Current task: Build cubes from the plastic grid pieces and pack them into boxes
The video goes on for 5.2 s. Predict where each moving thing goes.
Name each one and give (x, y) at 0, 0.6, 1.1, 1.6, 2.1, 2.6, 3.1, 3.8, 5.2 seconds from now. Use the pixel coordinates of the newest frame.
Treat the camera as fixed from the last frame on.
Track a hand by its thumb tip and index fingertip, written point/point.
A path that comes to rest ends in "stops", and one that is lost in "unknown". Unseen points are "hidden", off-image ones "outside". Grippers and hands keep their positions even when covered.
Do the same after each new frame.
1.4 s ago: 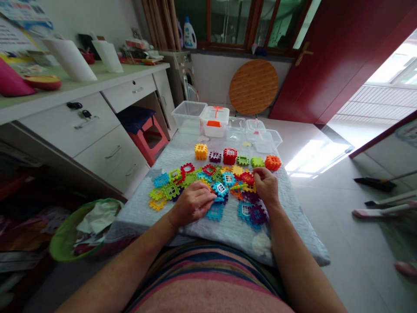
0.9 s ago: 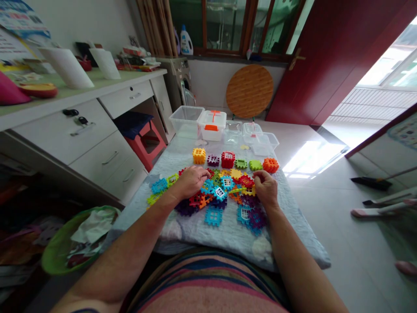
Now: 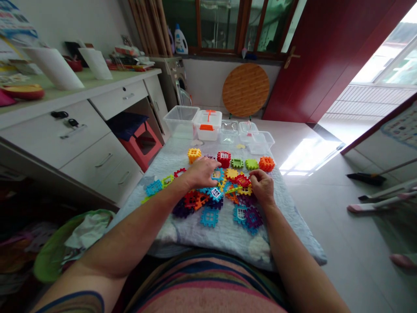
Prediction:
blue grid piece with white window: (217, 176) (209, 181) (201, 185) (203, 187) (195, 181) (179, 156) (180, 159) (183, 159) (180, 158)
right hand: (252, 177)/(249, 176) (252, 177)/(248, 177) (251, 177)/(248, 177) (251, 177)/(248, 177) (252, 177)/(249, 176) (252, 177)/(250, 176) (251, 177)/(249, 177) (251, 177)/(248, 177) (244, 180)/(240, 179)

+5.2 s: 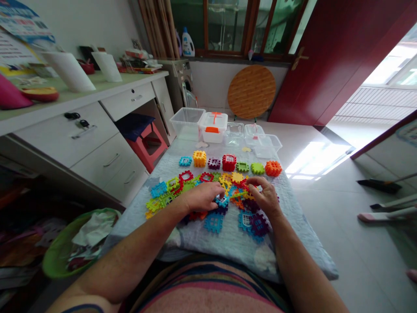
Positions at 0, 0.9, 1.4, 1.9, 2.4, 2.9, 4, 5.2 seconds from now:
blue grid piece with white window: (222, 200) (238, 188) (241, 184) (240, 185) (239, 187) (232, 192) (234, 195) (187, 162)
solid blue grid piece: hidden hidden (206, 188) (211, 184) (217, 191) (219, 192) (234, 192) (187, 159)
left hand: (215, 204)/(222, 201) (223, 195)/(228, 179) (203, 193)/(205, 181) (205, 183)/(212, 179) (218, 200)/(220, 185) (217, 200)/(221, 182) (234, 202)/(234, 189) (182, 169)/(188, 160)
right hand: (250, 186)/(246, 184) (235, 196)/(236, 182) (237, 192)/(240, 178) (237, 193)/(239, 179) (235, 194)/(238, 180) (232, 197)/(234, 184) (248, 182)/(248, 177) (249, 182)/(249, 179)

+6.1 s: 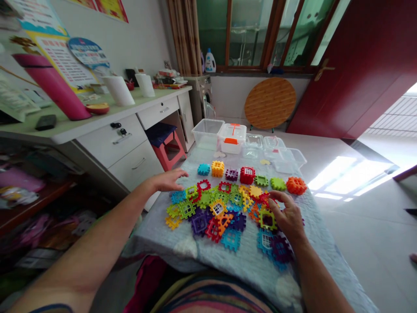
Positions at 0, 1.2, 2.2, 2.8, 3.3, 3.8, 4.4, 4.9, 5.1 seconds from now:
lime green grid piece with window: (192, 193) (192, 190) hidden hidden (186, 192) (229, 205) (230, 203) stops
left hand: (183, 189)/(189, 178) (189, 198)/(195, 187) (204, 207)/(207, 188) (177, 214)/(177, 209) (185, 192)/(187, 191) (227, 193)/(230, 192) (192, 184)/(190, 184) stops
right hand: (269, 200)/(269, 195) (270, 201)/(268, 196) (270, 201)/(268, 197) (268, 201)/(267, 197) (268, 201)/(267, 197) (267, 202)/(266, 198) (228, 211)/(233, 194) (224, 209)/(229, 200) (224, 208)/(227, 194)

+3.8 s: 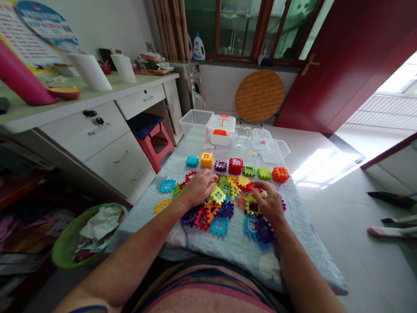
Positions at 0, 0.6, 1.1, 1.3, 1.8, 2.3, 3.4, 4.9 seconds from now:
lime green grid piece with window: (218, 195) (219, 193) (216, 192) (216, 192) (247, 178) (264, 171) stops
left hand: (216, 183)/(218, 183) (180, 176)/(178, 176) stops
right hand: (254, 190)/(252, 187) (217, 201)/(221, 185) (213, 198)/(218, 191) (212, 198)/(216, 185) (247, 186)/(247, 168) (271, 177)/(261, 161) (252, 189)/(255, 181) (248, 182)/(244, 181)

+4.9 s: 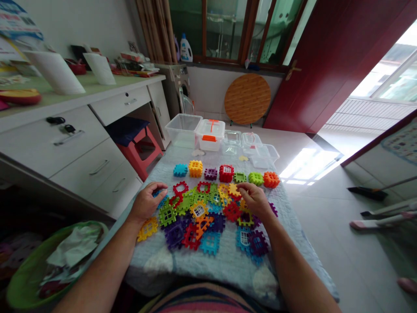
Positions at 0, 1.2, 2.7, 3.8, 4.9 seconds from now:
solid yellow grid piece: (233, 189) (230, 193) (220, 204) stops
solid red grid piece: (232, 211) (232, 211) (230, 220) (233, 195) (227, 167)
right hand: (240, 190)/(235, 189) (230, 199)/(232, 190) (227, 214)/(233, 205) (233, 201)/(232, 187) (228, 173)/(225, 159)

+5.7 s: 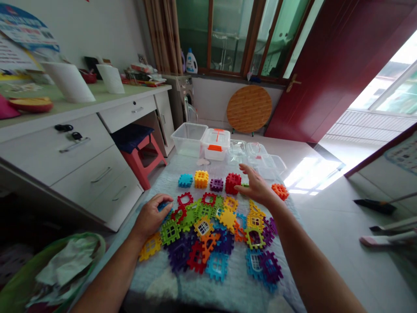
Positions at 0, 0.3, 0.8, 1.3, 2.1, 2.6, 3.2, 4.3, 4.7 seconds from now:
red grid frame piece: (208, 199) (208, 199) (210, 199) (211, 199) (186, 196) (187, 196) (187, 195) (216, 210) (214, 211)
red grid piece with arched opening: (185, 199) (185, 199) hidden hidden (186, 200) (187, 199) (187, 198) (216, 213) (214, 214)
left hand: (173, 203)/(173, 201) (169, 199)/(170, 196) (207, 199)/(212, 197) (207, 203)/(214, 196) (182, 194)/(184, 193) (185, 203)/(187, 196) (187, 204)/(186, 193) (213, 207)/(219, 205) (209, 199)/(216, 191)
right hand: (237, 187)/(237, 166) (248, 207)/(245, 195) (246, 210)/(243, 206) (247, 210)/(243, 207) (246, 210)/(243, 208) (246, 210)/(243, 208) (246, 210)/(243, 208) (246, 209)/(242, 208) (235, 215)/(231, 210)

